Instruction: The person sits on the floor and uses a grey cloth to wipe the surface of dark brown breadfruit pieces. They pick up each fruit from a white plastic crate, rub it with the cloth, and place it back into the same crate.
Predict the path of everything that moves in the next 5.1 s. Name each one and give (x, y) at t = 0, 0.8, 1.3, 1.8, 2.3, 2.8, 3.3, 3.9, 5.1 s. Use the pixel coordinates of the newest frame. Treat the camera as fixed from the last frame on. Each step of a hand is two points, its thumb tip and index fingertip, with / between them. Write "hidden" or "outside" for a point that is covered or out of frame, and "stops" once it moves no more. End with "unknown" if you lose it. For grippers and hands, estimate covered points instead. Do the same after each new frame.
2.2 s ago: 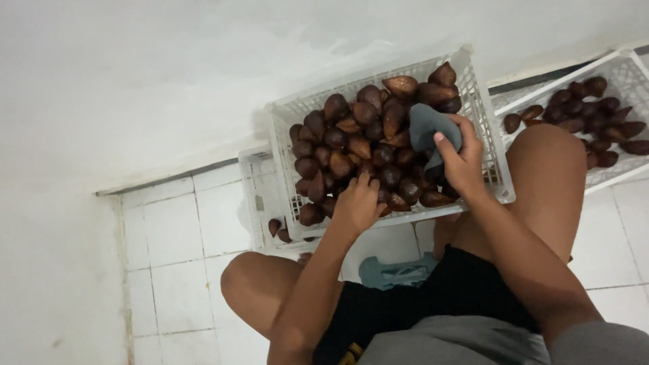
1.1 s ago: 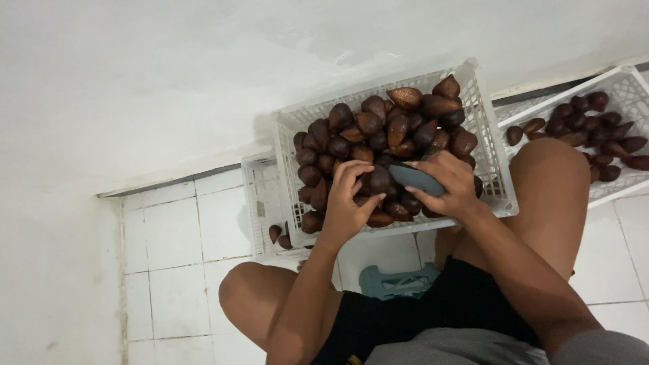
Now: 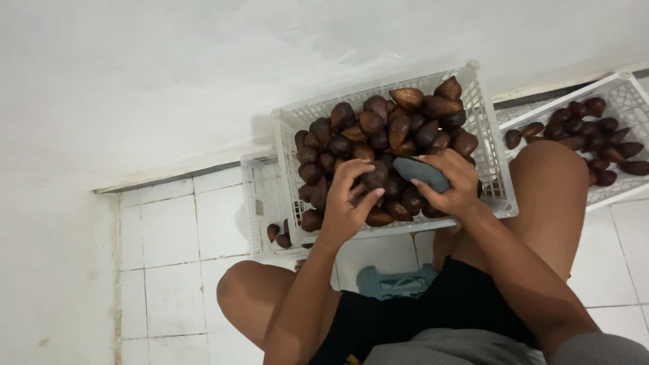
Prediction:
dark brown teardrop-shaped fruit: (374, 174) (367, 169) (366, 174) (361, 171) (358, 171) (353, 172) (356, 177) (355, 182) (351, 182)
left hand: (381, 188)/(374, 166) (358, 177)/(353, 164) (351, 172)/(352, 159) (364, 185)/(347, 158) (365, 189)/(348, 159) (360, 186)/(345, 160) (350, 171)/(349, 158) (348, 175)/(362, 164) (345, 183)/(364, 167)

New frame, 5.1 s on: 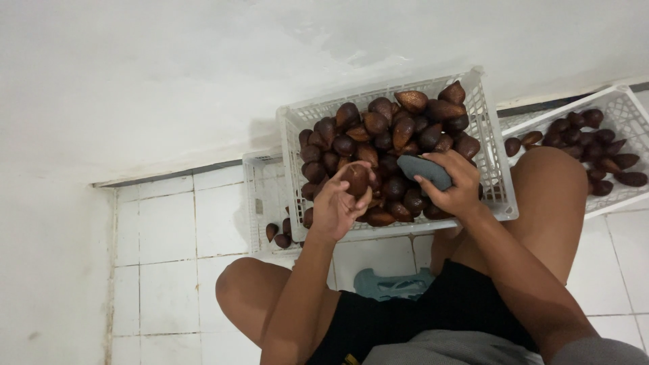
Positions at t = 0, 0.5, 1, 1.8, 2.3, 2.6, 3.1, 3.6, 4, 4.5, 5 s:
grey cloth with yellow-green patch: (425, 171) (425, 171) (425, 171) (425, 171) (425, 171) (406, 186) (387, 182) (404, 182) (396, 173) (406, 166) (405, 166)
dark brown teardrop-shaped fruit: (355, 179) (357, 177) (358, 177) (358, 180) (360, 181) (370, 186) (370, 186) (371, 187) (376, 192) (373, 186) (367, 183)
left hand: (349, 180)/(369, 166) (357, 183)/(367, 158) (363, 180)/(368, 161) (358, 177)/(371, 166) (355, 172)/(372, 167) (367, 174)/(379, 182) (368, 184)/(371, 210) (347, 175)/(374, 186) (362, 171)/(383, 190) (367, 172)/(386, 170) (369, 180)/(379, 169)
right hand: (414, 171)/(422, 153) (414, 170)/(421, 153) (414, 171)/(422, 154) (414, 170)/(422, 154) (415, 171)/(422, 153) (405, 196)/(408, 173) (376, 184)/(380, 174) (405, 200)/(407, 167) (395, 177)/(394, 157) (406, 165)/(406, 147) (405, 165)/(405, 148)

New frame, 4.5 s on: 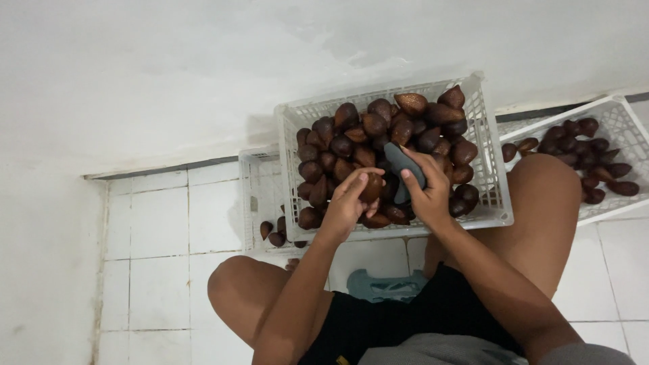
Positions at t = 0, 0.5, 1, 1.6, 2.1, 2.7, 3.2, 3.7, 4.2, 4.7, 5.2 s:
left hand: (364, 173)/(383, 171) (367, 181)/(377, 170) (363, 187)/(375, 163) (364, 180)/(367, 164) (367, 175)/(367, 165) (361, 170)/(364, 177) (362, 170)/(363, 178) (363, 170)/(361, 177) (362, 169)/(365, 177) (364, 171)/(370, 181) (367, 172)/(373, 170)

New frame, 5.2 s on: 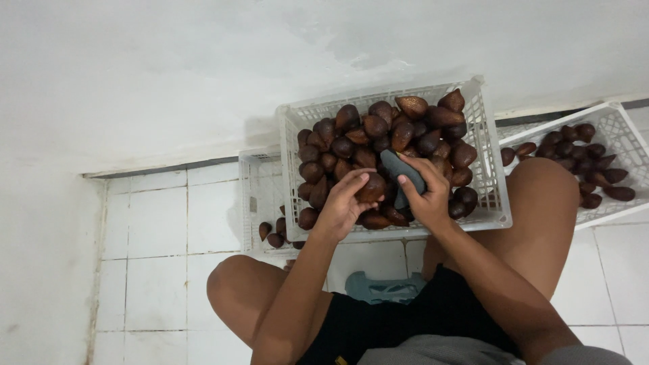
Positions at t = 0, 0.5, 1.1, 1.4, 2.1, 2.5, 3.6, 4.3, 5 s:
grey cloth with yellow-green patch: (402, 173) (402, 175) (402, 175) (402, 175) (402, 174) (401, 175) (403, 198) (411, 188) (410, 184)
dark brown teardrop-shaped fruit: (370, 188) (371, 186) (370, 191) (371, 193) (368, 193) (363, 181) (392, 198) (387, 189) (381, 180)
left hand: (368, 174)/(374, 172) (372, 185)/(378, 168) (375, 196)/(379, 178) (377, 199)/(381, 182) (374, 197)/(377, 184) (363, 183)/(371, 165) (399, 204)/(398, 188) (393, 197)/(380, 178) (385, 190)/(371, 173)
right hand: (400, 174)/(401, 158) (400, 175)/(401, 157) (399, 175)/(400, 157) (400, 175)/(401, 157) (399, 175)/(400, 157) (400, 174)/(400, 157) (415, 171)/(400, 177) (426, 171)/(414, 155) (410, 179)/(407, 159)

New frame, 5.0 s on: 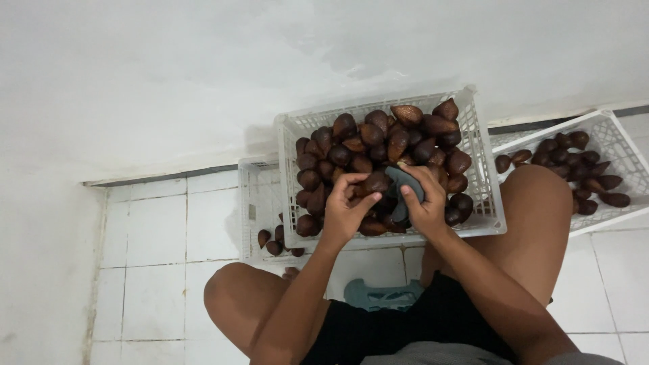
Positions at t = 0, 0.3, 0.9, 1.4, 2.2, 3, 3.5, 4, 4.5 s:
dark brown teardrop-shaped fruit: (376, 185) (370, 183) (363, 182) (363, 187) (365, 186) (362, 186) (362, 188) (362, 188) (354, 197)
left hand: (380, 195)/(367, 178) (370, 189)/(361, 176) (362, 189)/(361, 169) (371, 193)/(367, 173) (366, 187)/(369, 171) (367, 192)/(367, 172) (371, 194)/(369, 173) (366, 192)/(367, 174) (368, 195)/(358, 188)
right hand: (404, 184)/(402, 165) (403, 184)/(402, 166) (389, 196)/(392, 175) (387, 198)/(386, 178) (393, 200)/(395, 179) (387, 196)/(378, 188) (391, 196)/(381, 189) (395, 192)/(382, 185) (391, 196)/(382, 187)

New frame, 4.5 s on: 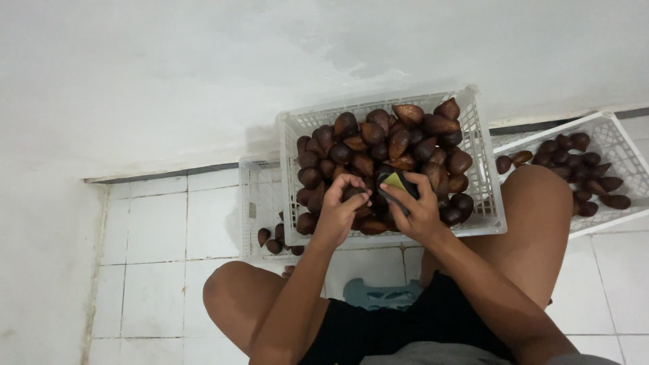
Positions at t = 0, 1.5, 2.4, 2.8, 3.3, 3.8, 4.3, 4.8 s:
grey cloth with yellow-green patch: (394, 188) (392, 192) (395, 185) (397, 183) (393, 201) (404, 214) (404, 205) (404, 192)
dark brown teardrop-shaped fruit: (355, 196) (360, 196) (354, 197) (347, 185) (369, 206) (374, 204) (379, 201) (372, 189)
left hand: (368, 194)/(359, 187) (362, 210)/(361, 187) (367, 187)/(358, 189) (353, 188)/(349, 173) (383, 200)/(381, 200) (392, 214)/(385, 227) (389, 213)/(389, 187) (371, 192)/(374, 172)
right hand: (392, 195)/(383, 186) (383, 202)/(375, 194) (391, 191)/(384, 178) (392, 189)/(388, 175) (391, 215)/(383, 188) (393, 209)/(396, 210) (402, 189)/(394, 193) (396, 202)/(399, 174)

